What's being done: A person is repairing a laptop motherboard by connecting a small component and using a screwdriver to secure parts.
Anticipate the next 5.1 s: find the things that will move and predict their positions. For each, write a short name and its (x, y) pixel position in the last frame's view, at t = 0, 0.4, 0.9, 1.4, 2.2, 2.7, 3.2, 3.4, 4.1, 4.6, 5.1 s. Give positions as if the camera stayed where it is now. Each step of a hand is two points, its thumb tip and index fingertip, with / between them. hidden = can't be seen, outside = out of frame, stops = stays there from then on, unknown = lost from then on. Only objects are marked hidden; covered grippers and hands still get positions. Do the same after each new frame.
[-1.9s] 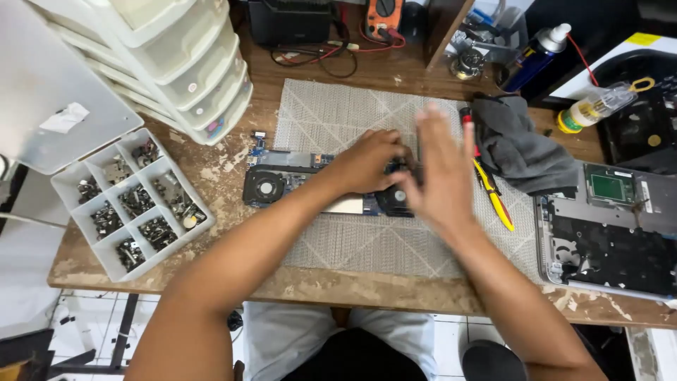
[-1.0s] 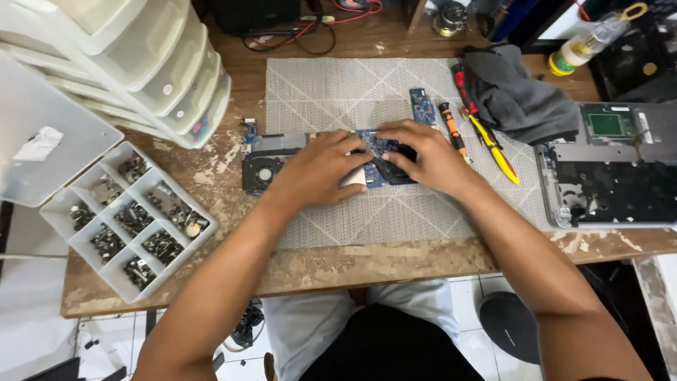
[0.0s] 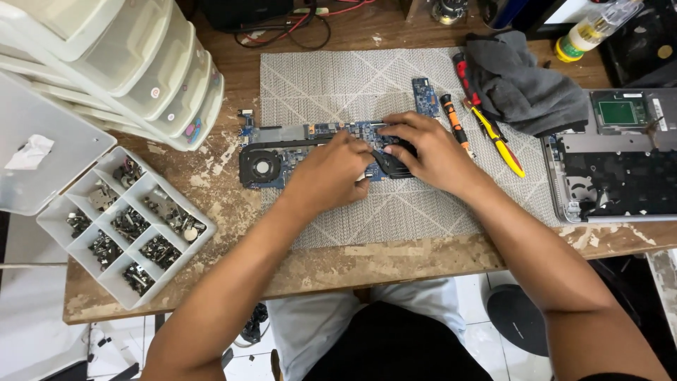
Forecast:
silver rectangular metal shield cover: (361, 176) (361, 176) (361, 176) (361, 176) (361, 176) (361, 176) (334, 171) (344, 167) (352, 167) (348, 164) (344, 166)
left hand: (362, 182)/(365, 164) (362, 180)/(364, 162) (351, 171)/(363, 154) (336, 179)/(350, 151) (317, 172)/(324, 158) (316, 174)/(320, 162) (342, 187)/(328, 163) (350, 183)/(346, 152) (349, 183)/(343, 156) (343, 184)/(341, 159) (335, 183)/(337, 163)
right hand: (388, 149)/(380, 136) (388, 149)/(380, 137) (389, 149)/(379, 137) (386, 159)/(375, 148) (378, 177)/(371, 184) (378, 182)/(374, 187) (376, 183)/(377, 188) (376, 187)/(379, 189) (373, 182)/(380, 186) (366, 185)/(362, 155) (366, 185)/(358, 164)

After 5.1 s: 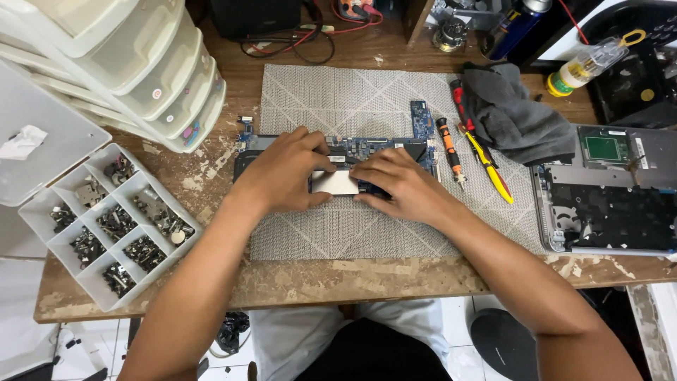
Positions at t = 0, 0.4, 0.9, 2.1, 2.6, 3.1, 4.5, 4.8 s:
silver rectangular metal shield cover: (336, 183) (335, 183) (335, 170) (377, 167) (358, 158) (391, 140) (382, 133) (383, 130)
small yellow-handled brush: (488, 166) (488, 166) (488, 166) (488, 166) (474, 143) (439, 130) (413, 156) (396, 156)
left hand: (327, 197)/(330, 177) (328, 197)/(331, 178) (320, 182)/(326, 168) (369, 179)/(369, 171) (364, 179)/(370, 132) (401, 153)/(404, 113) (381, 132)/(387, 106) (378, 132)/(386, 107)
right hand: (357, 201)/(351, 180) (353, 197)/(354, 188) (359, 179)/(359, 179) (383, 172)/(377, 146) (471, 154)/(483, 149) (440, 132)/(439, 137) (413, 158)/(418, 161) (399, 159)/(402, 164)

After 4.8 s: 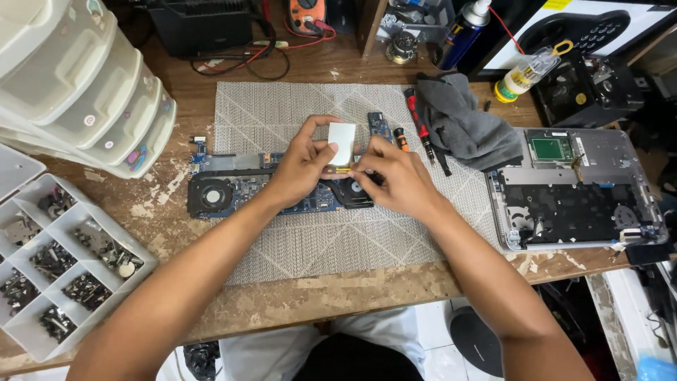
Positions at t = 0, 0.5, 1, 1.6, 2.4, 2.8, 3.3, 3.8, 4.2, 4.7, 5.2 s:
silver rectangular metal shield cover: (341, 144) (347, 148) (350, 160) (347, 150) (342, 144) (345, 155) (345, 151) (338, 143) (338, 142) (344, 158) (342, 151)
small yellow-handled brush: (352, 170) (358, 159) (371, 142) (377, 147) (355, 169) (365, 156) (376, 139) (360, 167) (352, 168) (358, 155) (370, 139)
left hand: (334, 147)/(340, 122) (347, 169)/(350, 124) (348, 180)/(363, 135) (346, 171)/(351, 124) (332, 143)/(347, 121) (341, 161)/(357, 129) (343, 169)/(353, 125) (329, 156)/(340, 113) (329, 157)/(348, 114) (339, 169)/(358, 129) (342, 165)/(354, 123)
right hand: (357, 173)/(360, 177) (360, 163)/(366, 168) (374, 143)/(378, 150) (380, 148)/(387, 152) (357, 173)/(361, 176) (367, 157)/(376, 162) (378, 143)/(387, 148) (365, 169)/(370, 172) (354, 170)/(360, 173) (361, 159)/(366, 162) (372, 142)/(379, 148)

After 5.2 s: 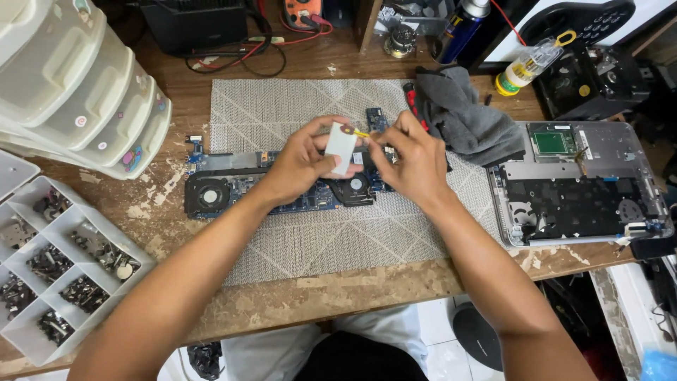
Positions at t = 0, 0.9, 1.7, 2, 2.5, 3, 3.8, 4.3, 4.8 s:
silver rectangular metal shield cover: (340, 148) (331, 139) (339, 150) (343, 154) (343, 150) (338, 139) (337, 140) (331, 131) (338, 145)
small yellow-handled brush: (368, 135) (347, 163) (356, 142) (364, 137) (366, 133) (373, 130) (370, 131) (350, 159) (352, 153)
left hand: (340, 162)/(352, 119) (325, 133)/(335, 112) (333, 169)/(351, 123) (333, 175)/(353, 117) (335, 166)/(347, 111) (329, 157)/(336, 111) (328, 155)/(336, 112) (322, 146)/(326, 105) (337, 160)/(341, 118)
right hand: (370, 139)/(378, 144) (349, 165)/(355, 170) (358, 149)/(363, 150) (368, 138)/(371, 145) (369, 136)/(375, 142) (376, 131)/(383, 139) (374, 134)/(381, 141) (352, 163)/(362, 164) (353, 155)/(358, 160)

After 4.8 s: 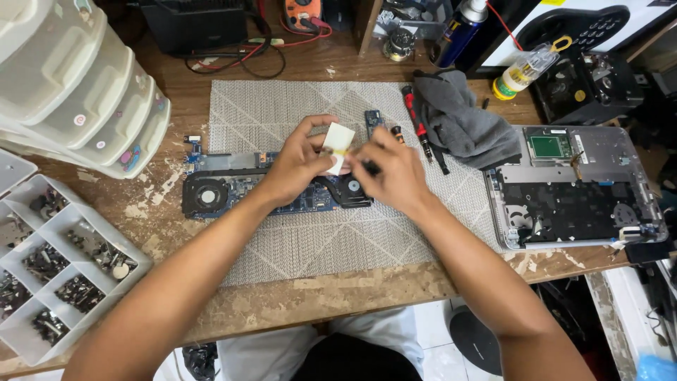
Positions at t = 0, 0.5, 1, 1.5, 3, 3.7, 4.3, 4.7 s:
silver rectangular metal shield cover: (336, 147) (334, 150) (332, 149) (329, 144) (335, 155) (335, 148) (332, 144) (324, 138)
small yellow-handled brush: (350, 155) (358, 136) (354, 141) (340, 162) (352, 144) (362, 139) (360, 152) (340, 169)
left hand: (335, 161)/(339, 120) (331, 164)/(340, 123) (321, 142)/(337, 121) (314, 137)/(327, 118) (331, 163)/(342, 129) (333, 158)/(346, 119) (330, 150)/(336, 115) (319, 138)/(325, 111)
right hand: (351, 157)/(356, 162) (362, 140)/(368, 146) (359, 145)/(365, 150) (342, 164)/(349, 170) (354, 150)/(359, 154) (363, 143)/(370, 147) (361, 155)/(369, 159) (347, 172)/(353, 174)

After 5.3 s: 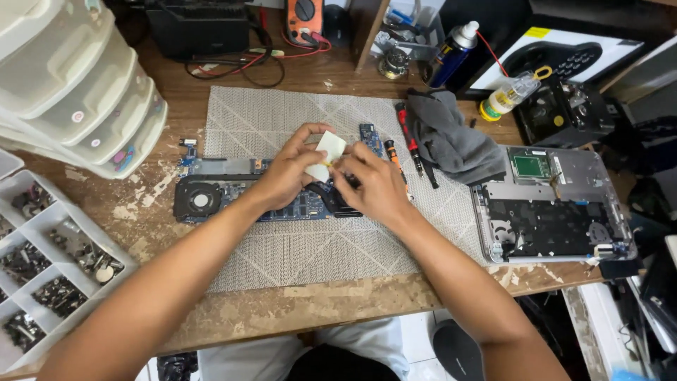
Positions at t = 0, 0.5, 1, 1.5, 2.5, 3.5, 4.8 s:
silver rectangular metal shield cover: (327, 155) (331, 162) (328, 155) (319, 149) (327, 158) (333, 167) (321, 151)
small yellow-handled brush: (334, 168) (353, 148) (361, 151) (337, 176) (351, 150) (356, 152) (329, 177)
left hand: (322, 154)/(331, 130) (326, 177)/(342, 134) (326, 172)/(338, 129) (314, 150)/(325, 124) (326, 171)/(341, 133) (329, 177)/(351, 144) (320, 146)/(333, 124)
right hand: (334, 171)/(340, 175) (358, 154)/(363, 159) (364, 156)/(373, 161) (343, 183)/(348, 186) (353, 153)/(363, 160) (360, 154)/(366, 162) (331, 184)/(339, 187)

